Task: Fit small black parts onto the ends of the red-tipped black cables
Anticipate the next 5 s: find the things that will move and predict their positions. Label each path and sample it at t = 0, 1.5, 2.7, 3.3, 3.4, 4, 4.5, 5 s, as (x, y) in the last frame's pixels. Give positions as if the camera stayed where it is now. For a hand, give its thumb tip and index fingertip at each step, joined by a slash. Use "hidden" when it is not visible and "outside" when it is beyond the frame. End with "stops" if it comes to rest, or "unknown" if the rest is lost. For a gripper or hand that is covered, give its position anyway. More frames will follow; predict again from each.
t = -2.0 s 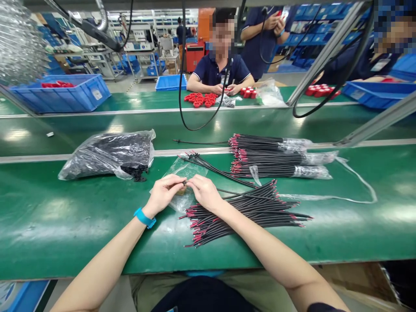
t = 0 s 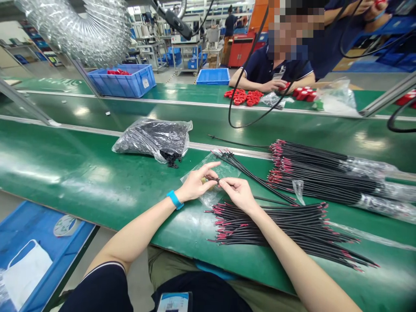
small black fitting: hidden (198, 164) (215, 173) (220, 182) (221, 183) (220, 180) stops
left hand: (216, 183)/(220, 163) (199, 166)/(199, 165) (216, 176)/(217, 172) (219, 184)/(223, 182) (219, 185)/(224, 182) (220, 183)/(222, 180) (219, 181)/(220, 166) (217, 181)/(219, 163)
right hand: (220, 182)/(217, 187) (220, 181)/(218, 182) (223, 179)/(219, 178) (222, 182)/(219, 185) stops

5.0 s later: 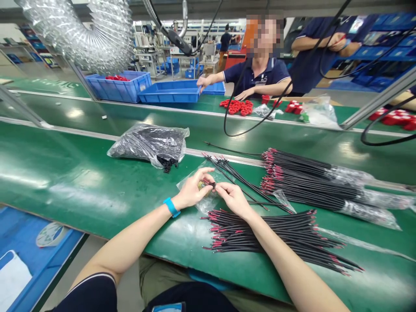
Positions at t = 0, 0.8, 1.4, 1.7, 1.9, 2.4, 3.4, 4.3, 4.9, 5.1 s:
bunch of cables with black fittings: (246, 182) (246, 181) (244, 179) (253, 172) (242, 176) (230, 169) (247, 189) (246, 187) stops
plastic-wrapped cable bundle: (326, 199) (326, 199) (326, 199) (326, 199) (326, 199) (326, 199) (326, 199) (322, 193) stops
left hand: (212, 187)/(214, 169) (201, 173)/(202, 168) (201, 174)/(203, 171) (201, 174)/(203, 171) (201, 175)/(203, 172) (202, 175)/(203, 173) (204, 178)/(202, 175) (206, 177)/(202, 174) (203, 175)/(203, 174) (199, 172)/(200, 171)
right hand: (215, 187)/(213, 193) (216, 167)/(217, 160) (214, 165)/(214, 163) (228, 150)/(226, 146) (224, 155)/(224, 154) (214, 143)/(211, 148) (226, 176)/(231, 173) (287, 185)/(296, 167) (246, 180)/(250, 166) (237, 181)/(238, 177)

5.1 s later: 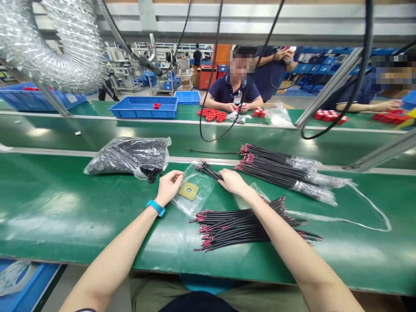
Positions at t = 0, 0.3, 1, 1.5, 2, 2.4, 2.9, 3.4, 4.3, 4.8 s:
red-tipped black cable: hidden hidden hidden hidden hidden (245, 204) (235, 195) stops
bunch of cables with black fittings: (229, 184) (233, 178) (237, 163) (240, 185) stops
small black fitting: hidden hidden hidden hidden hidden (157, 165) (161, 164) (173, 166) (193, 181) (200, 188)
left hand: (182, 177)/(184, 176) (168, 167)/(170, 167) (155, 174)/(155, 171) (157, 174)/(157, 171) (157, 169)/(157, 168) (157, 166)/(157, 164) (164, 165)/(160, 164) (175, 170)/(176, 165) (193, 184)/(195, 177) (198, 191)/(202, 186)
right hand: (218, 181)/(219, 177) (224, 176)/(222, 174) (230, 161)/(232, 161) (225, 185)/(228, 180) (213, 209)/(218, 211) (212, 198)/(214, 203) (204, 186)/(201, 184) (203, 188)/(201, 188) (205, 188)/(202, 184) (203, 190)/(203, 194)

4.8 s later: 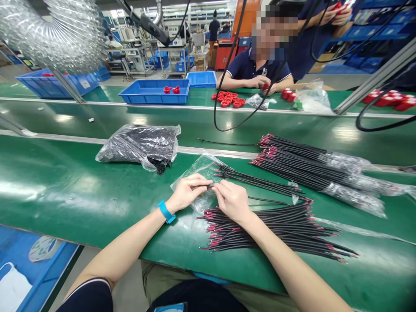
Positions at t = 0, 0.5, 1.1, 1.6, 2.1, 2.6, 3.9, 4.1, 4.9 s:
red-tipped black cable: (250, 198) (245, 198) (245, 200) (256, 192) hidden hidden hidden hidden hidden
red-tipped black cable: hidden hidden hidden hidden (260, 200) (245, 193) (251, 193) (252, 194) (250, 201)
small black fitting: (211, 185) (207, 182) (207, 185) (224, 185) hidden hidden hidden hidden hidden
small black fitting: hidden hidden hidden hidden hidden (177, 159) (201, 174) (201, 174) (209, 183)
left hand: (208, 188)/(213, 183) (205, 185)/(200, 161) (206, 187)/(205, 163) (170, 166)/(169, 164) (167, 160)/(169, 156) (180, 162)/(179, 158) (201, 176)/(203, 173) (201, 177)/(203, 174) (206, 185)/(212, 181)
right hand: (214, 188)/(214, 191) (211, 186)/(208, 185) (212, 187)/(210, 189) (227, 193)/(230, 190) (220, 191)/(220, 196) (210, 186)/(205, 185) (216, 184)/(212, 180) (216, 183)/(213, 180) (213, 186)/(213, 190)

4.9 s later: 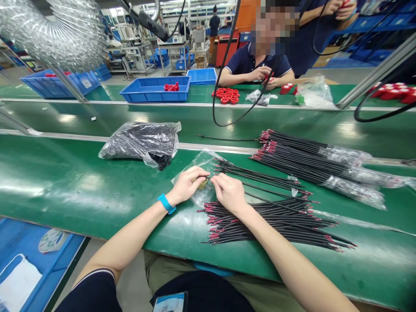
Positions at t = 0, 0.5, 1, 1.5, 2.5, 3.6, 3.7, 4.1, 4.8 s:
red-tipped black cable: (249, 193) (247, 195) (246, 194) (247, 194) (263, 183) hidden hidden hidden hidden
small black fitting: (209, 177) (210, 183) (208, 178) (208, 179) (226, 175) hidden hidden hidden hidden
left hand: (205, 178)/(211, 175) (208, 183)/(216, 181) (206, 180)/(206, 162) (207, 183)/(208, 160) (171, 162)/(169, 163) (171, 157)/(175, 157) (174, 160)/(178, 158) (174, 162)/(179, 156) (182, 161)/(185, 157)
right hand: (212, 180)/(213, 184) (212, 182)/(211, 189) (212, 180)/(209, 183) (211, 182)/(209, 187) (230, 177)/(233, 173) (216, 179)/(215, 180) (213, 179)/(210, 179) (216, 183)/(218, 185) (213, 184)/(213, 186)

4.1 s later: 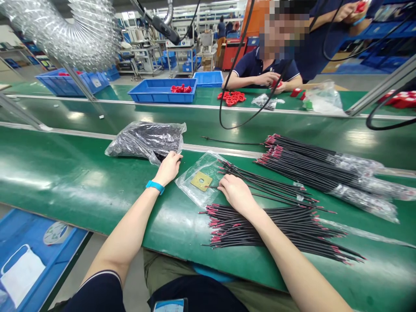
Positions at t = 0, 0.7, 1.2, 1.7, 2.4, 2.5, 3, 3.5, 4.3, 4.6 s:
red-tipped black cable: (253, 197) (247, 191) (254, 196) (253, 194) (253, 196) (254, 197) (250, 202) (250, 204) (247, 191) (251, 187)
small black fitting: (181, 156) (186, 158) (206, 173) (204, 172) (210, 180) (211, 181) (213, 186) (213, 186) (216, 180) (221, 177)
left hand: (178, 162)/(184, 157) (186, 162)/(189, 158) (206, 175)/(209, 171) (205, 173)/(208, 170) (212, 185)/(212, 180) (213, 186)/(214, 181) (215, 189)/(216, 185) (216, 192)/(217, 186) (177, 155)/(177, 158) (175, 161)/(173, 161)
right hand: (219, 186)/(221, 188) (216, 186)/(216, 189) (221, 182)/(217, 179) (221, 184)/(216, 179) (219, 184)/(217, 185) (219, 185)/(217, 187) (216, 186)/(213, 193) (215, 185)/(216, 196) (220, 183)/(217, 181) (225, 180)/(221, 177)

